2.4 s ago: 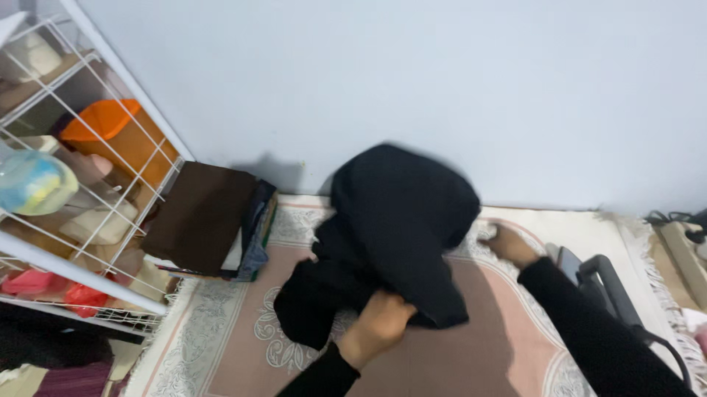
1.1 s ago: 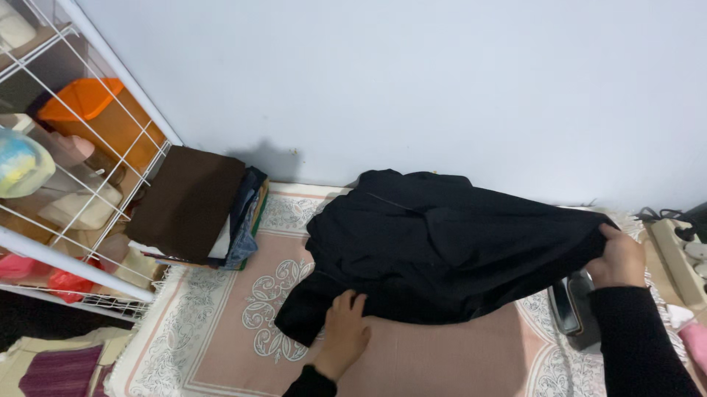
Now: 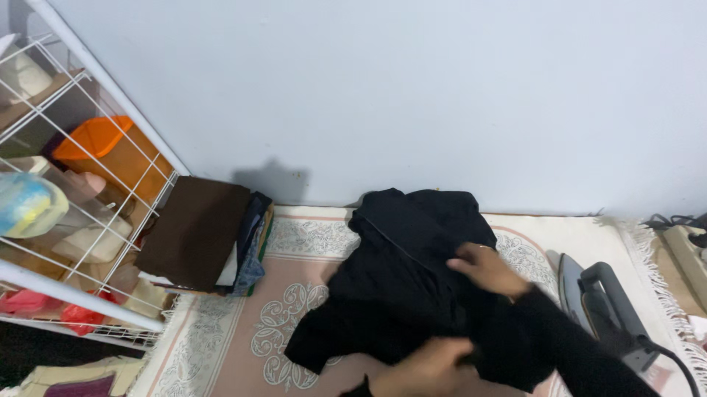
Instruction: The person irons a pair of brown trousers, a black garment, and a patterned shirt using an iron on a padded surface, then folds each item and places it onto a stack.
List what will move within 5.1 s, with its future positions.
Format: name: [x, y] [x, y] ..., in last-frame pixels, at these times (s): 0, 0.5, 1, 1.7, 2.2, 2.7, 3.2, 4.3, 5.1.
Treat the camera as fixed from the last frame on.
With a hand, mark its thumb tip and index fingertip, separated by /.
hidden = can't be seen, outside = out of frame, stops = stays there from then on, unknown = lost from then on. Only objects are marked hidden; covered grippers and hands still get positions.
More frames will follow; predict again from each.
black garment: [414, 281] [415, 280] [429, 282] [395, 294] [411, 295] [418, 295] [415, 292] [406, 287] [404, 281]
left hand: [472, 368]/[469, 358] [433, 371]/[436, 347] [362, 331]/[359, 325] [240, 268]/[240, 265] [406, 283]/[410, 279] [386, 297]/[393, 296] [309, 277]/[309, 262] [187, 215]/[203, 220] [354, 314]/[348, 301]
right hand: [448, 265]/[458, 251] [441, 215]/[438, 207] [497, 278]/[497, 280] [456, 258]/[462, 261] [431, 256]/[429, 250] [439, 267]/[434, 262] [518, 221]/[511, 206] [660, 148]/[642, 132] [454, 276]/[460, 266]

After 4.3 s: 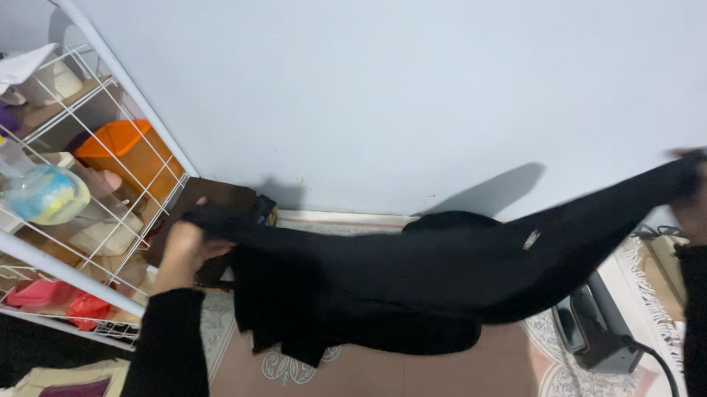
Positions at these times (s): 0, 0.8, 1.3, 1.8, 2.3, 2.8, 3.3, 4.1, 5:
black garment: [409, 285] [405, 284] [395, 172] [391, 275] [413, 287] [414, 286] [413, 284] [409, 286] [429, 224]
left hand: [204, 207]/[217, 213] [355, 314]/[349, 301] [209, 137]/[208, 122] [201, 223]/[207, 203] [399, 347]/[401, 348] [364, 292]/[355, 282] [372, 252]/[366, 245] [426, 283]/[421, 257] [200, 174]/[185, 141]
right hand: [650, 164]/[634, 149] [453, 281]/[460, 271] [652, 123]/[643, 93] [677, 166]/[656, 133] [478, 292]/[467, 290] [466, 306]/[453, 306] [454, 288]/[443, 282] [464, 243]/[455, 225] [650, 145]/[656, 140]

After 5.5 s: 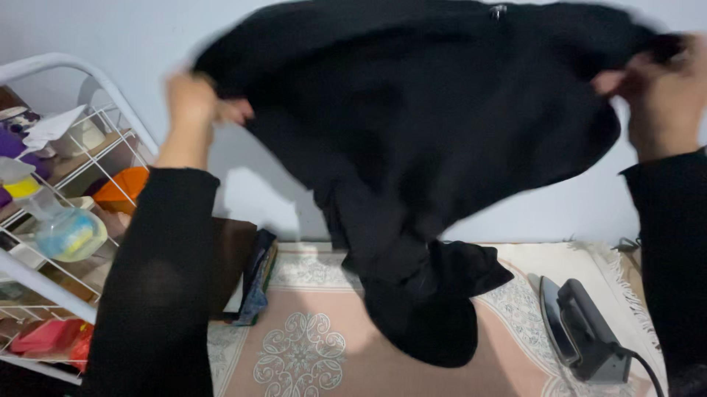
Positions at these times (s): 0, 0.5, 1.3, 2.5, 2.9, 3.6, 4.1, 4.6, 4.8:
black garment: [414, 143] [438, 248] [400, 331] [389, 325] [370, 322] [342, 242] [366, 303] [389, 220] [400, 177]
left hand: [217, 98]/[228, 98] [277, 190]/[263, 177] [287, 379]/[286, 381] [352, 351]/[346, 344] [224, 358]/[229, 377] [248, 388]/[256, 393] [306, 328]/[324, 329] [241, 205]/[259, 191] [231, 203]/[243, 198]
right hand: [623, 82]/[626, 76] [594, 142]/[587, 148] [524, 369]/[522, 365] [495, 306]/[494, 302] [473, 261]/[506, 277] [425, 226]/[446, 209] [552, 309]/[547, 313] [568, 173]/[561, 169] [634, 167]/[617, 161]

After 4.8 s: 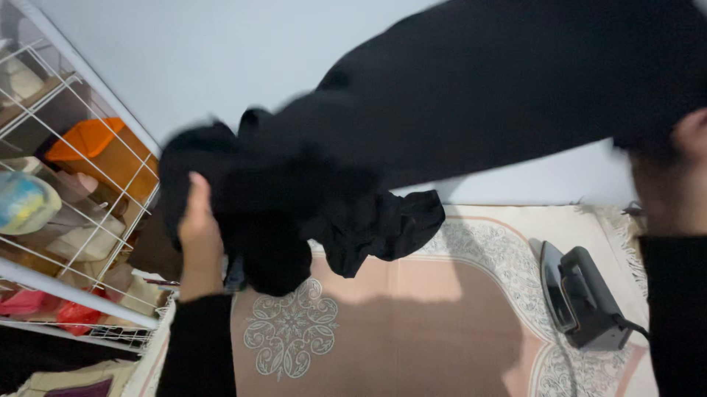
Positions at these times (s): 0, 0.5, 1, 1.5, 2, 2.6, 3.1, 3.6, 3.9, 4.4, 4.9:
black garment: [387, 149] [343, 287] [353, 275] [338, 356] outside outside outside outside outside hidden hidden
pink and white patterned shirt: hidden hidden hidden outside outside outside outside [348, 303] [352, 320] [408, 301] [377, 297]
left hand: [193, 179]/[209, 172] [281, 325]/[285, 331] [356, 317]/[326, 299] outside outside outside outside outside [338, 385]/[318, 372] [256, 277]/[260, 270] [303, 231]/[294, 217]
right hand: [656, 136]/[636, 129] [514, 299]/[511, 305] [412, 283]/[413, 273] [333, 288]/[329, 262] outside outside outside [370, 268]/[375, 270] [396, 318]/[393, 283] [462, 240]/[461, 235] [452, 232]/[457, 209]

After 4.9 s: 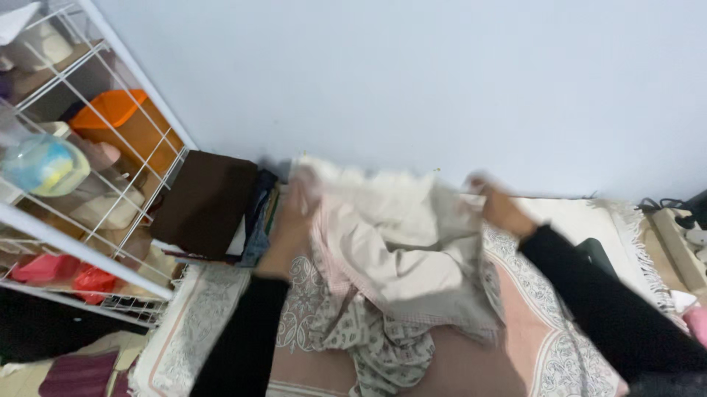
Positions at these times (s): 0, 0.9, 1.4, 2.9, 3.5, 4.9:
pink and white patterned shirt: [392, 270] [373, 246] [370, 245] [379, 270] [391, 188] [398, 291]
left hand: [321, 203]/[311, 190] [342, 287]/[328, 290] [370, 329]/[371, 321] [383, 349]/[378, 331] [277, 178]/[274, 159] [294, 325]/[282, 321]
right hand: [468, 208]/[474, 185] [456, 251]/[454, 256] [395, 298]/[398, 292] [408, 231]/[420, 256] [515, 97]/[508, 108] [521, 303]/[528, 295]

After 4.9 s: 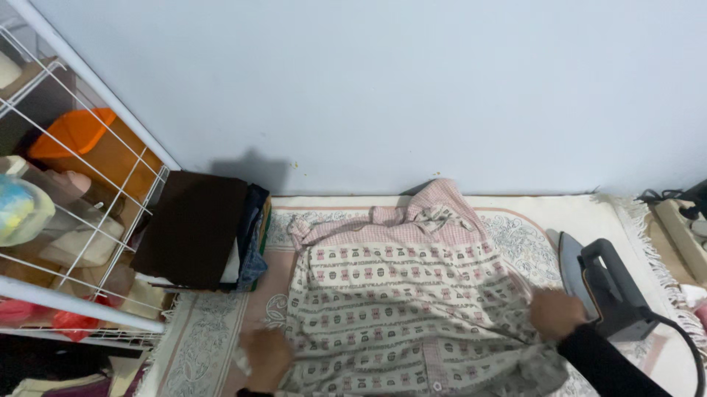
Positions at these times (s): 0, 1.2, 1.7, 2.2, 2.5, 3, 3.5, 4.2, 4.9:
pink and white patterned shirt: [403, 303] [472, 134] [431, 208] [471, 282] [420, 311] [410, 307] [419, 301] [413, 291] [413, 291]
grey electric iron: [602, 289] [602, 289] [602, 289] [602, 289] [602, 289] [602, 289] [602, 289] [477, 287] [464, 260]
left hand: [295, 345]/[281, 341] [248, 146]/[249, 131] [293, 161]/[294, 166] [260, 290]/[265, 280] [305, 374]/[295, 376] [308, 327]/[292, 333] [305, 346]/[292, 341] [365, 304]/[354, 280] [352, 297]/[342, 276]
right hand: [533, 312]/[540, 303] outside/[685, 111] [608, 145]/[590, 163] [638, 253]/[627, 253] [608, 378]/[606, 371] [537, 317]/[548, 307] [558, 342]/[565, 343] [469, 292]/[473, 283] [457, 266]/[464, 268]

